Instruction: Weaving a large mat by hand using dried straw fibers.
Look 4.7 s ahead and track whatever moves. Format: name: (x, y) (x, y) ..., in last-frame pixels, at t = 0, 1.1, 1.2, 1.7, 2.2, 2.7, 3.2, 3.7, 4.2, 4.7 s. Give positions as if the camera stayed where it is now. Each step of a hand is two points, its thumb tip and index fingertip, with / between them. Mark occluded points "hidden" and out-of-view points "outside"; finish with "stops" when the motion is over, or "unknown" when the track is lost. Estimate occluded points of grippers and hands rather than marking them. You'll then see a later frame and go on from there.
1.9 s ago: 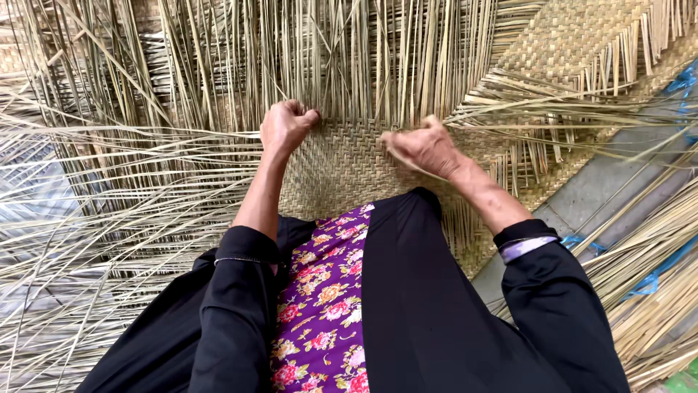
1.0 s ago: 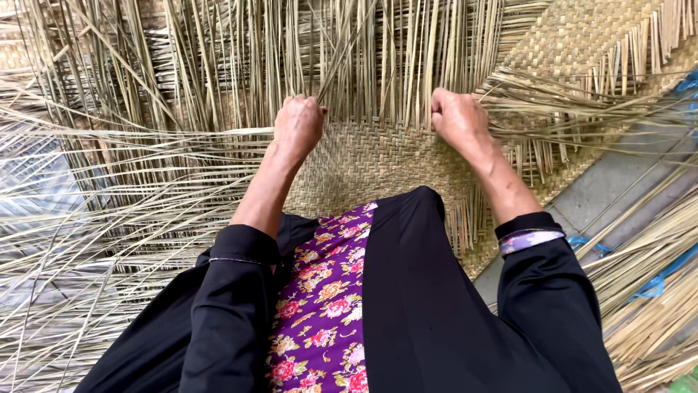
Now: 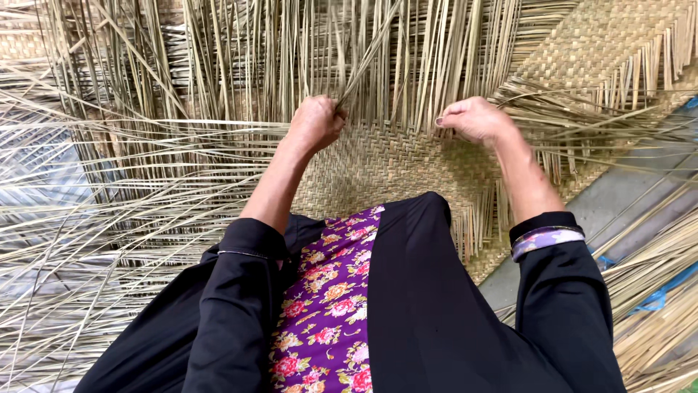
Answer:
bunch of dried straw strands: (354, 68) (363, 64) (364, 64) (347, 59) (369, 63) (368, 61) (380, 65) (390, 67) (402, 71) (412, 61)
bunch of dried straw strands: (447, 68) (445, 65) (446, 64) (446, 64) (428, 65) (448, 61) (415, 64) (417, 62) (427, 63) (442, 47)
left hand: (340, 117)/(343, 121) (354, 117)/(350, 121) (358, 114)/(350, 120) (352, 88)/(352, 93) (366, 109)/(360, 114) (366, 104)/(366, 107) (379, 112)/(373, 115) (388, 116)/(382, 119) (396, 114)/(390, 113) (409, 99)/(413, 105)
right hand: (443, 124)/(444, 125) (432, 123)/(437, 127) (435, 124)/(439, 126) (429, 122)/(433, 113) (418, 114)/(423, 125) (423, 117)/(424, 112) (404, 113)/(409, 118) (413, 110)/(410, 108) (405, 107)/(404, 104) (432, 49)/(433, 33)

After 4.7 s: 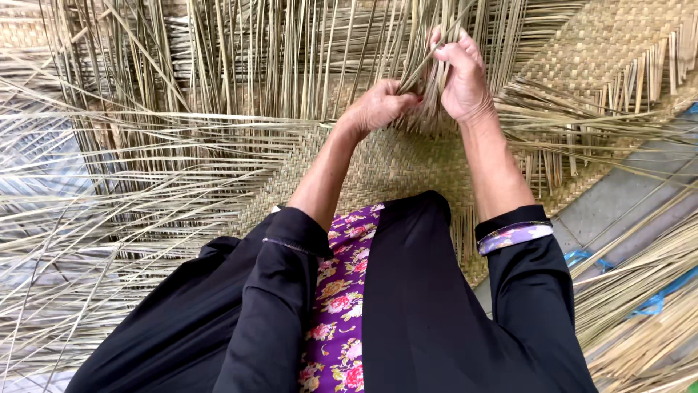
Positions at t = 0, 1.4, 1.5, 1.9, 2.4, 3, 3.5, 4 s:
bunch of dried straw strands: (414, 66) (377, 70) (377, 70) (377, 70) (377, 70) (335, 72) (332, 67) (345, 68)
bunch of dried straw strands: (445, 52) (448, 72) (448, 72) (448, 72) (448, 72) (448, 72) (448, 72) (469, 74)
left hand: (411, 103)/(415, 109) (57, 130)/(46, 129) (161, 110)/(122, 92) (303, 121)/(319, 107) (317, 113)/(323, 111) (320, 116)/(316, 111) (330, 117)/(323, 120) (319, 112)/(325, 115)
right hand: (435, 55)/(436, 39) (410, 167)/(420, 140) (446, 152)/(447, 143) (463, 137)/(454, 146) (465, 145)/(461, 155) (432, 150)/(438, 143) (415, 151)/(429, 154) (460, 124)/(455, 132)

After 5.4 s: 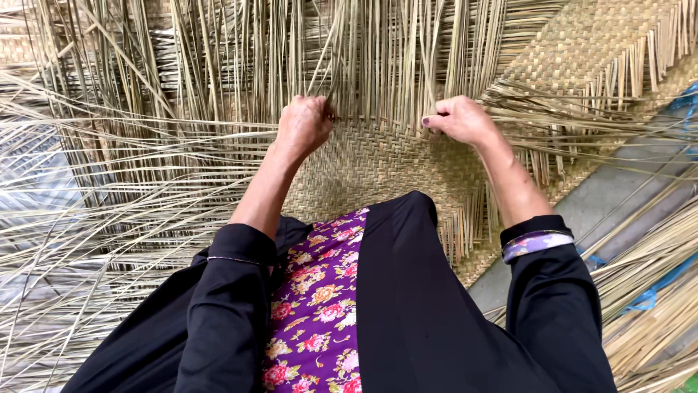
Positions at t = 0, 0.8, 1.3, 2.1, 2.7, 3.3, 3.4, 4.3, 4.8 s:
bunch of dried straw strands: (338, 66) (333, 57) (351, 66) (341, 56) (352, 59) (349, 56) (361, 56) (361, 60) (369, 66)
bunch of dried straw strands: (432, 66) (434, 67) (416, 67) (421, 64) (416, 61) (397, 59) (398, 56) (391, 57) (400, 59)
left hand: (327, 117)/(328, 117) (334, 87)/(341, 82) (339, 116)/(338, 118) (340, 95)/(346, 97) (358, 109)/(349, 114) (365, 111)/(362, 110) (362, 118)/(361, 112) (368, 110)/(359, 118) (377, 115)/(372, 117)
right hand: (428, 121)/(435, 125) (433, 126)/(433, 125) (423, 118)/(422, 122) (417, 118)/(416, 122) (411, 122)/(412, 121) (387, 107)/(393, 111) (386, 106)/(396, 111) (385, 113)/(396, 112) (396, 114)/(396, 104)

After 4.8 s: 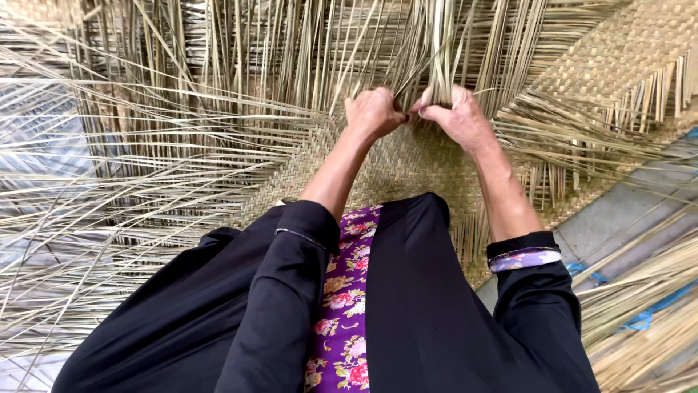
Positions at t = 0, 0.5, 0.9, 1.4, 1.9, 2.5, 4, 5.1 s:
bunch of dried straw strands: (406, 63) (411, 47) (406, 50) (372, 61) stops
bunch of dried straw strands: (441, 60) (454, 47) (473, 37) (439, 62) stops
left hand: (402, 114)/(396, 115) (418, 77)/(415, 85) (399, 97)/(395, 106) (318, 99)/(310, 88) (9, 122)/(3, 135) (439, 127)/(439, 124) (399, 118)/(401, 122) (354, 101)/(365, 111)
right hand: (424, 115)/(425, 105) (434, 71)/(430, 70) (460, 24)/(469, 17) (418, 152)/(422, 129) (454, 147)/(449, 128) (437, 175)/(454, 144) (420, 177)/(433, 145) (414, 174)/(431, 139)

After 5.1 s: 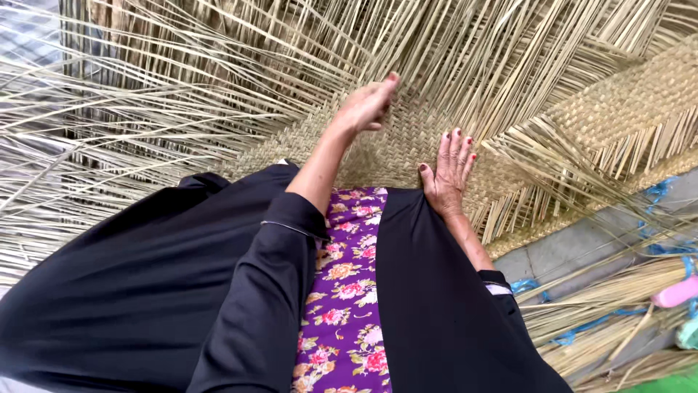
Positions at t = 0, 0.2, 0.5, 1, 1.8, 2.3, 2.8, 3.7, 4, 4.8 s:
left hand: (389, 77)/(390, 91) (381, 76)/(389, 95) (386, 79)/(388, 100) (368, 64)/(375, 83) (355, 75)/(358, 89) (353, 74)/(354, 87) (346, 75)/(345, 77) (377, 187)/(379, 167) (383, 188)/(388, 157) (401, 199)/(407, 174)
right hand: (419, 166)/(444, 137) (418, 167)/(443, 137) (419, 165)/(443, 136) (418, 166)/(443, 136) (419, 165)/(443, 135) (420, 166)/(444, 137) (420, 166)/(444, 136) (424, 190)/(421, 177) (421, 184)/(425, 170) (429, 192)/(420, 176)

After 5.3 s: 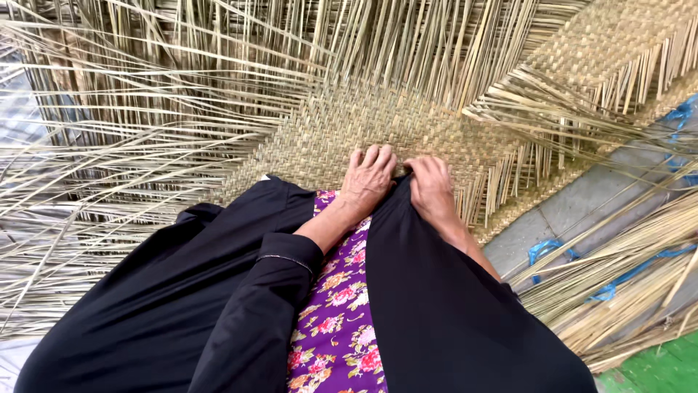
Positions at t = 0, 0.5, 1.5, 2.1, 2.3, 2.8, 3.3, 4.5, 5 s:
left hand: (391, 185)/(391, 162) (393, 183)/(397, 153) (378, 175)/(370, 136) (373, 170)/(366, 131) (373, 171)/(366, 136) (371, 172)/(364, 139) (372, 170)/(367, 134) (374, 167)/(378, 122) (374, 162)/(374, 124)
right hand: (419, 176)/(408, 169) (428, 167)/(411, 151) (417, 176)/(405, 156) (394, 156)/(390, 138) (396, 160)/(388, 146) (401, 159)/(396, 141) (400, 154)/(398, 134) (409, 147)/(404, 129) (410, 140)/(413, 124)

